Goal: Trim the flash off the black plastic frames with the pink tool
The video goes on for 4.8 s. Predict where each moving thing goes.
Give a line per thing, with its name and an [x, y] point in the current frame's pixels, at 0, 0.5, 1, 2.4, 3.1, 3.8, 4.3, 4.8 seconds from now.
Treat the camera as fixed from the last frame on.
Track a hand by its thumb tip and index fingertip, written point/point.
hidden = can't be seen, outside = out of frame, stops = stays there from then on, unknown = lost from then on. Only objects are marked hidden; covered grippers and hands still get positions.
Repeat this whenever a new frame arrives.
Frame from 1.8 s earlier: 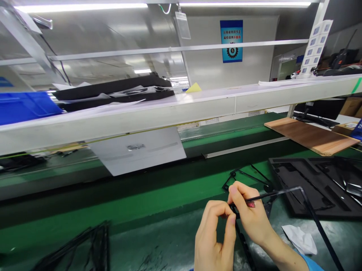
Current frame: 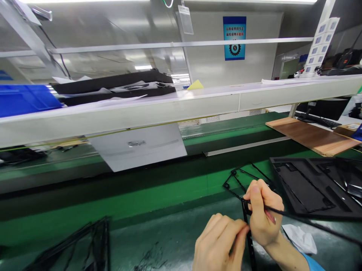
black plastic frame: [294, 245] [297, 245] [294, 242] [282, 237] [281, 237] outside outside outside
pink trimming tool: [270, 216] [271, 203] [273, 197] [263, 199] [263, 198] [300, 222] outside outside
left hand: [238, 224]/[245, 232] [246, 235]/[252, 235] [235, 214]/[243, 218] [229, 214]/[233, 216] [218, 213]/[225, 221] [247, 270]/outside [177, 238]/[171, 229] outside/[295, 252]
right hand: [251, 186]/[246, 205] [255, 175]/[239, 195] [257, 171]/[241, 188] [240, 182]/[233, 209] [241, 180]/[233, 207] [277, 209]/[278, 232] outside outside

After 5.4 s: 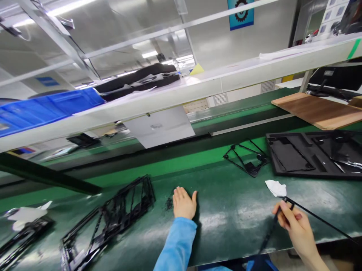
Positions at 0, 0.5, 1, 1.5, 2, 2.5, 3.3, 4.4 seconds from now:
black plastic frame: [308, 245] [233, 211] [233, 209] [234, 206] stops
pink trimming tool: [297, 217] [247, 199] [261, 188] [228, 195] [229, 195] [230, 198] stops
left hand: [200, 187]/[193, 181] [216, 195]/[218, 198] [217, 206]/[217, 192] [224, 215]/[223, 188] [224, 216]/[222, 189] [224, 214]/[222, 189] [224, 212]/[222, 188] [224, 210]/[221, 189]
right hand: [281, 203]/[274, 216] [240, 201]/[242, 203] [259, 178]/[260, 192] [226, 195]/[224, 197] [223, 197]/[219, 195] [222, 199]/[224, 199] [224, 202]/[223, 200] [225, 201]/[222, 197]

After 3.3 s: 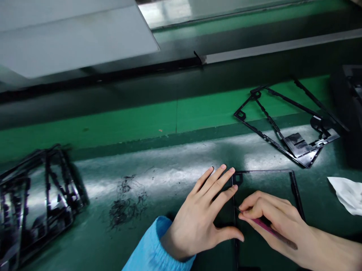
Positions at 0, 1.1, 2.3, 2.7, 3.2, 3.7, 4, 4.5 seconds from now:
black plastic frame: [269, 230] [269, 230] [269, 230] [269, 230] [269, 230] [269, 230] [269, 230] [257, 235]
pink trimming tool: [267, 229] [268, 227] [269, 227] [268, 226] [267, 225] [272, 224] [302, 216] [334, 153]
left hand: [245, 235]/[239, 187] [246, 233]/[238, 189] [248, 243]/[237, 189] [248, 244]/[238, 189] [248, 243]/[237, 188] [247, 242]/[238, 188] [244, 227]/[229, 191] [227, 198]/[236, 187]
right hand: [248, 221]/[249, 227] [252, 221]/[248, 224] [251, 222]/[248, 224] [249, 224]/[247, 226] [251, 219]/[246, 225] [246, 219]/[253, 221] [272, 215]/[267, 225] [320, 149]/[294, 160]

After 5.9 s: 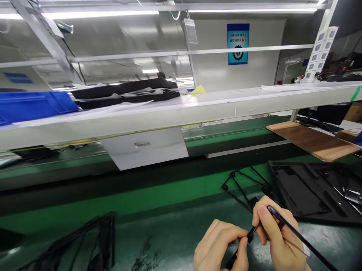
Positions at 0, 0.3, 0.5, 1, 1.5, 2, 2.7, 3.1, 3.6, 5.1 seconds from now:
black plastic frame: [277, 248] [270, 251] [266, 253] [276, 256] [287, 256] [267, 252] [262, 240] [269, 241] [240, 180] [242, 180]
pink trimming tool: [291, 245] [273, 242] [265, 249] [268, 230] [257, 217] [238, 221] [230, 221] [231, 204] [238, 191] [257, 187]
right hand: [257, 206]/[255, 228] [251, 213]/[249, 232] [247, 214]/[243, 231] [241, 205]/[242, 229] [231, 205]/[234, 231] [216, 239]/[225, 241] [210, 239]/[223, 234] [220, 213]/[220, 217] [234, 192]/[235, 209] [250, 188]/[255, 207]

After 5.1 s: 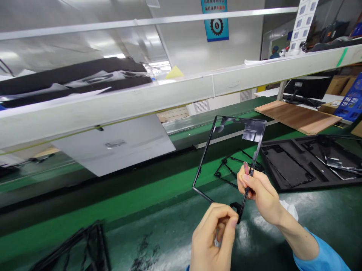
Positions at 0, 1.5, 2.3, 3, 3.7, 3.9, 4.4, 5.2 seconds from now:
black plastic frame: [231, 166] [224, 170] [224, 176] [224, 183] [218, 183] [198, 183] [184, 197] [184, 224]
pink trimming tool: [247, 170] [247, 170] [239, 171] hidden hidden [242, 181] [240, 195] [222, 225]
right hand: [239, 172]/[246, 190] [240, 173]/[249, 187] [232, 174]/[242, 186] [224, 177]/[239, 195] [234, 177]/[244, 191] [235, 177]/[240, 197] [231, 196]/[243, 223] [220, 218]/[200, 199]

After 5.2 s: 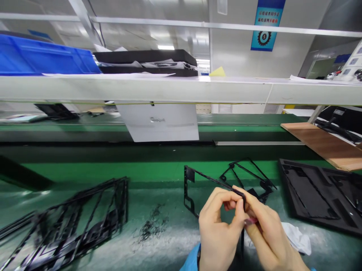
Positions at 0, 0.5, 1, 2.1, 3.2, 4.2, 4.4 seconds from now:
black plastic frame: [214, 207] [226, 239] [230, 248] [228, 247] [233, 237] [235, 219] [231, 226]
pink trimming tool: [250, 221] [271, 213] [270, 217] [272, 221] [265, 226] [266, 202] [271, 230]
left hand: [237, 201]/[243, 206] [240, 205]/[246, 205] [242, 223]/[251, 214] [243, 225]/[252, 217] [242, 209]/[244, 223] [246, 211]/[249, 218] [256, 239]/[259, 245]
right hand: [245, 215]/[234, 190] [255, 209]/[236, 193] [255, 217]/[238, 202] [259, 220]/[242, 202] [250, 224]/[233, 205] [259, 200]/[248, 201] [261, 226]/[260, 233]

